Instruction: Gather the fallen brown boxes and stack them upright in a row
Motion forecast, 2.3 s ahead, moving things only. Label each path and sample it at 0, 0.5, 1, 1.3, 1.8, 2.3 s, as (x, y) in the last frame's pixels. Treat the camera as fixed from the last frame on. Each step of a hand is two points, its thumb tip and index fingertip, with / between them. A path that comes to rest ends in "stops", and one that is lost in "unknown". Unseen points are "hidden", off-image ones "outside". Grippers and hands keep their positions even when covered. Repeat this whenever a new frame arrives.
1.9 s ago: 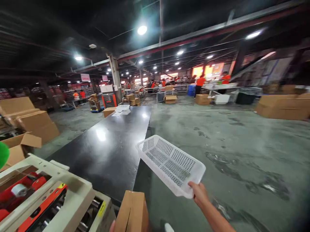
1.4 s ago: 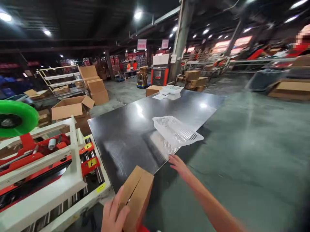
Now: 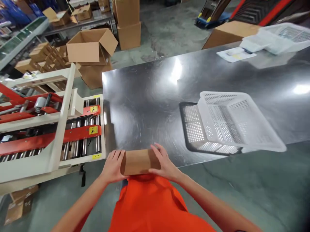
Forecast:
small brown cardboard box: (139, 162) (144, 160) (144, 155) (144, 153) (133, 137) (129, 129)
left hand: (127, 174)/(124, 151) (132, 175)/(128, 149) (131, 169)/(127, 145) (131, 166)/(128, 141) (117, 142)/(120, 122) (115, 135)/(118, 116)
right hand: (148, 169)/(149, 146) (151, 158)/(157, 145) unknown

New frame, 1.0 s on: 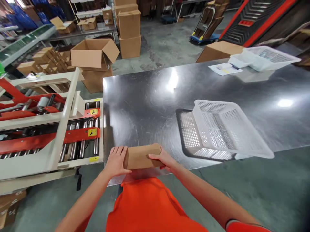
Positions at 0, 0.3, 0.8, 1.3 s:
small brown cardboard box: (142, 158) (142, 155) (132, 140) (128, 132)
left hand: (130, 171)/(126, 147) (129, 168)/(127, 143) (116, 144)/(120, 125) (114, 137)/(118, 119)

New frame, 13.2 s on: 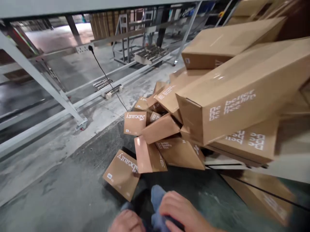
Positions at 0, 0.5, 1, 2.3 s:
brown Sbeauty box: (150, 156) (151, 156) (138, 179) (98, 196)
right hand: (169, 218)/(162, 217) (164, 159)/(163, 165) (155, 176)/(151, 178) (118, 182)/(118, 157)

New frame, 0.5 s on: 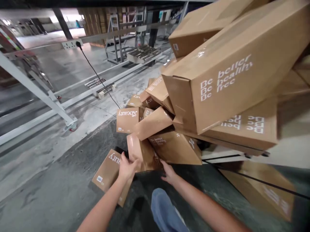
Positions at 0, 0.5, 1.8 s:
brown Sbeauty box: (144, 153) (129, 179) (84, 203)
left hand: (137, 159)/(123, 154) (112, 180)/(114, 178) (73, 207)/(72, 208)
right hand: (159, 157)/(158, 163) (149, 175)/(145, 178) (106, 184)/(107, 156)

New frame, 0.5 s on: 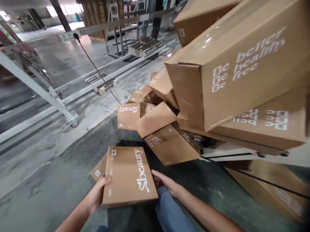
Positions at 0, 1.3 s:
brown Sbeauty box: (130, 176) (86, 198)
left hand: (113, 177)/(115, 174) (75, 201)/(74, 202)
right hand: (150, 172)/(147, 174) (107, 181)/(108, 153)

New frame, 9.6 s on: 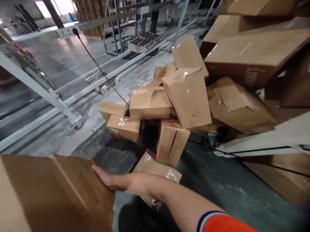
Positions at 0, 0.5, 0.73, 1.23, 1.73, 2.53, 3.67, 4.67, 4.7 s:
brown Sbeauty box: (156, 175) (156, 175) (154, 184) (143, 192) (112, 162) (109, 163) (118, 182) stops
brown Sbeauty box: (124, 127) (124, 127) (124, 127) (124, 127) (124, 127) (122, 129) (104, 162) stops
brown box with a flap seam: (171, 142) (171, 142) (171, 142) (171, 142) (171, 142) (171, 142) (171, 142) (155, 147) (155, 148)

